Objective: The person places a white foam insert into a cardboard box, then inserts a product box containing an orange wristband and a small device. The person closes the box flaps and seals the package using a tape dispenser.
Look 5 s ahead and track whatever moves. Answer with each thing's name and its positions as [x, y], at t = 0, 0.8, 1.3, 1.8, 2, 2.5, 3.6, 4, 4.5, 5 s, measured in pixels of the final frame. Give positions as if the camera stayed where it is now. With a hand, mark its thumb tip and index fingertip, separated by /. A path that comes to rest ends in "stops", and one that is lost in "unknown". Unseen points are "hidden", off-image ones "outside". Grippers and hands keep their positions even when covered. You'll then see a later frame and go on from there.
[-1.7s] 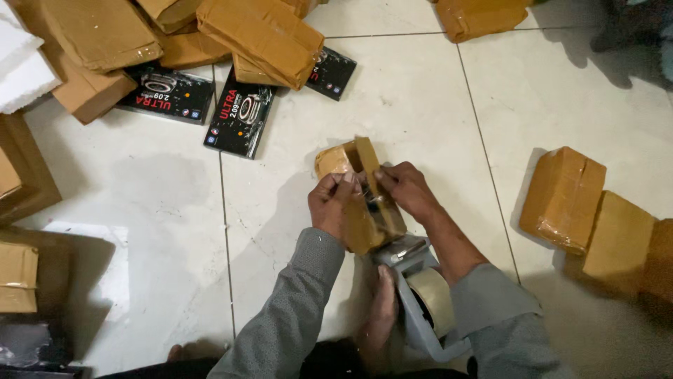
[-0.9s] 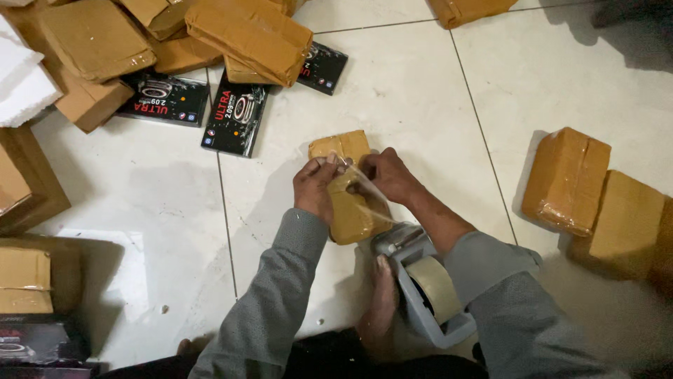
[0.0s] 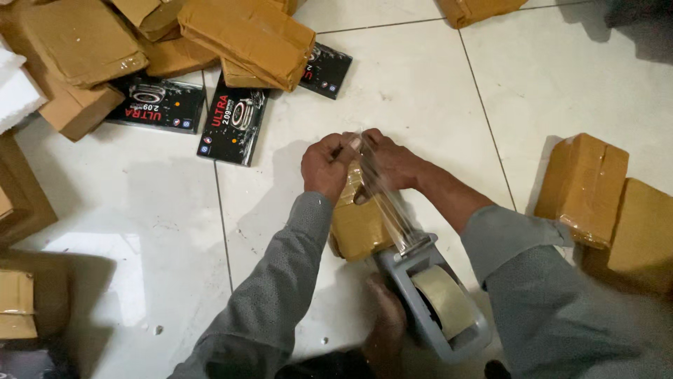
small brown cardboard box: [361, 203] [382, 201] [383, 211] [372, 205] [370, 204] [370, 202] [364, 207] [367, 209] stops
left hand: [356, 142]/[354, 140] [375, 139]/[369, 143] [389, 147]/[394, 140] [350, 122]/[345, 128] [340, 129]/[336, 135] [340, 139]/[337, 143] [335, 151]/[325, 157] [326, 152]/[319, 143] [333, 165]/[334, 158] [327, 165]/[335, 158]
right hand: [349, 185]/[346, 134] [376, 193]/[360, 146] [362, 197]/[348, 163] [369, 204]/[359, 135] [372, 204]/[361, 140] [371, 207]/[357, 143] [373, 201]/[350, 145] [369, 208]/[349, 148] [369, 212]/[351, 147] [364, 188]/[352, 149]

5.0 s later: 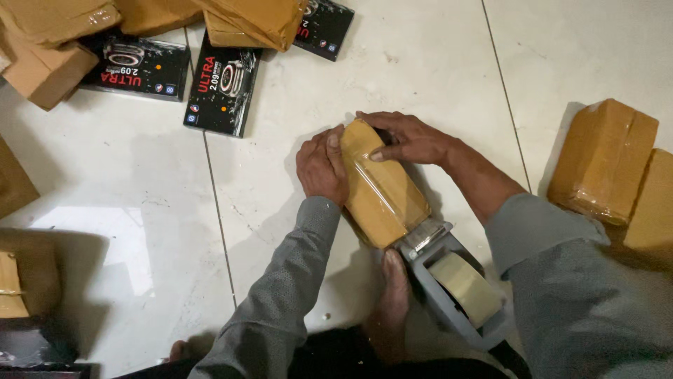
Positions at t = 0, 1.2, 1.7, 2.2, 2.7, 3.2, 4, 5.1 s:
small brown cardboard box: [381, 183] [363, 173] [366, 175] [368, 178] [369, 174] [369, 173] [373, 168] [381, 166]
left hand: [333, 135]/[341, 127] [373, 213]/[336, 190] [376, 209]/[331, 189] [386, 204]/[338, 192] [371, 196]/[344, 182] [367, 192]/[343, 187] [362, 192]/[344, 182] [402, 183]/[361, 179]
right hand: [373, 160]/[360, 117] [399, 201]/[395, 168] [398, 173]/[396, 157] [401, 160]/[392, 154] [399, 157]/[390, 145] [403, 154]/[390, 141] [407, 154]/[390, 140] [361, 163]/[401, 96]

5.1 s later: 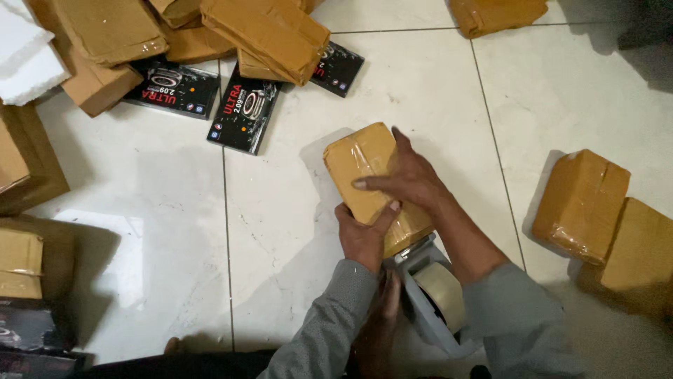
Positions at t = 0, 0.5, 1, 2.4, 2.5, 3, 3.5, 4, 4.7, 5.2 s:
small brown cardboard box: [379, 187] [372, 183] [371, 180] [373, 152] [369, 153] [368, 149] [367, 154] [357, 179] outside outside
left hand: [397, 203]/[359, 198] [388, 198]/[357, 195] [390, 196]/[360, 199] [392, 178]/[357, 170] [388, 179]/[355, 172] [391, 181]/[355, 173] [386, 179]/[354, 172] [368, 193]/[356, 184] unknown
right hand: [360, 182]/[399, 127] [340, 155]/[375, 134] [437, 192]/[419, 195] [398, 221]/[391, 225] [399, 219]/[392, 221] [394, 222]/[394, 229] [391, 218]/[392, 222] [392, 244]/[396, 252] outside outside

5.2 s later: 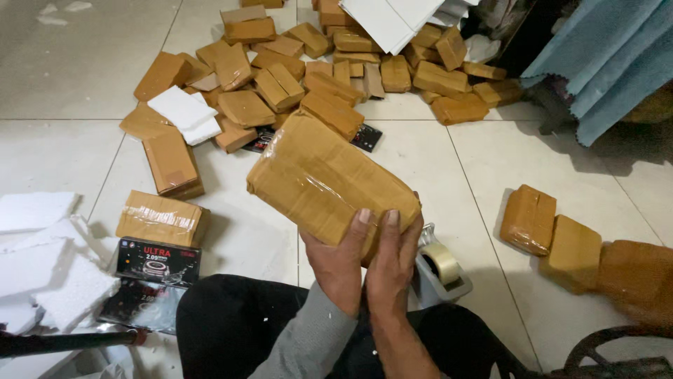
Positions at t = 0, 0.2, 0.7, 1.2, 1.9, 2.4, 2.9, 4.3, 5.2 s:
small brown cardboard box: [331, 184] [358, 224] [326, 304] [324, 298] [345, 281] [338, 252] [330, 240] [316, 229] [333, 227]
left hand: [364, 220]/[337, 204] [307, 260]/[299, 243] [299, 279]/[285, 281] [277, 274]/[282, 262] [362, 318]/[316, 237] [352, 280]/[324, 221] [350, 270]/[318, 212] [320, 237]/[282, 198] [295, 200]/[298, 218]
right hand: [395, 214]/[408, 197] [416, 230]/[417, 211] [358, 282]/[371, 272] [371, 278]/[377, 277] [365, 256]/[367, 230] [322, 211]/[337, 214] [312, 224]/[332, 198] [362, 195]/[370, 199] [371, 200]/[363, 201]

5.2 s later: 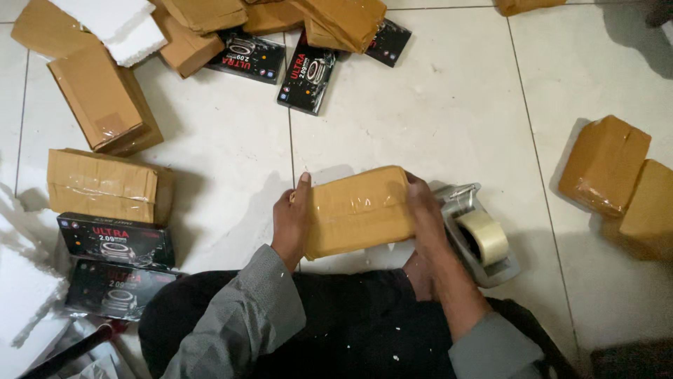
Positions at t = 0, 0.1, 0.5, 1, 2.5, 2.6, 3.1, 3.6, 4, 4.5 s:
small brown cardboard box: [357, 212] [365, 202] [378, 213] [370, 216] [359, 213] [359, 214] [344, 194] [345, 192] [344, 188] [339, 187]
left hand: [304, 177]/[310, 194] [306, 181]/[323, 201] [335, 194]/[335, 204] [377, 253]/[351, 166] [378, 256]/[345, 173] [379, 254]/[347, 173] [361, 238]/[310, 159] [290, 178]/[291, 182] [302, 171]/[282, 161] [305, 171]/[299, 163]
right hand: [414, 183]/[398, 173] [429, 201]/[399, 161] [414, 208]/[407, 154] [369, 247]/[389, 161] [363, 215]/[373, 171] [363, 215]/[374, 172] [379, 198]/[389, 182] [387, 208]/[394, 191] [366, 194]/[383, 167] [345, 166]/[369, 138]

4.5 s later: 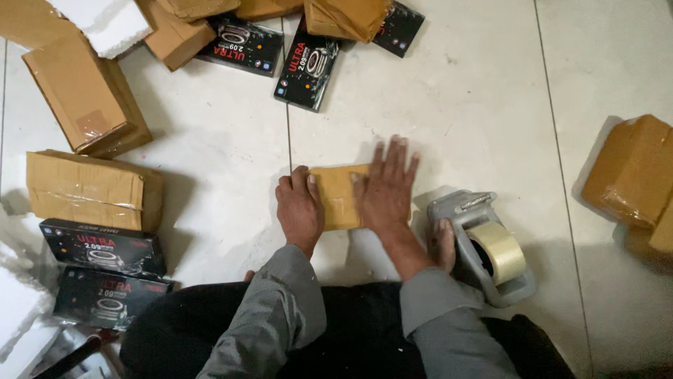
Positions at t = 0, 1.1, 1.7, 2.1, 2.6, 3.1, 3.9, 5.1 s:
small brown cardboard box: [347, 197] [344, 197] [347, 217] [350, 239] [359, 232] [356, 223] [356, 207] [339, 197]
left hand: [311, 179]/[305, 170] [306, 180]/[311, 187] [302, 199]/[316, 188] [301, 222]/[293, 225] [315, 221]/[298, 232] [347, 228]/[313, 208] [341, 232]/[308, 213] [344, 217]/[343, 195]
right hand: [355, 174]/[382, 144] [388, 176]/[389, 160] [405, 196]/[408, 182] [344, 221]/[372, 191] [363, 197]/[395, 172] [417, 184]/[398, 192] [383, 199]/[398, 179] [384, 229]/[405, 205]

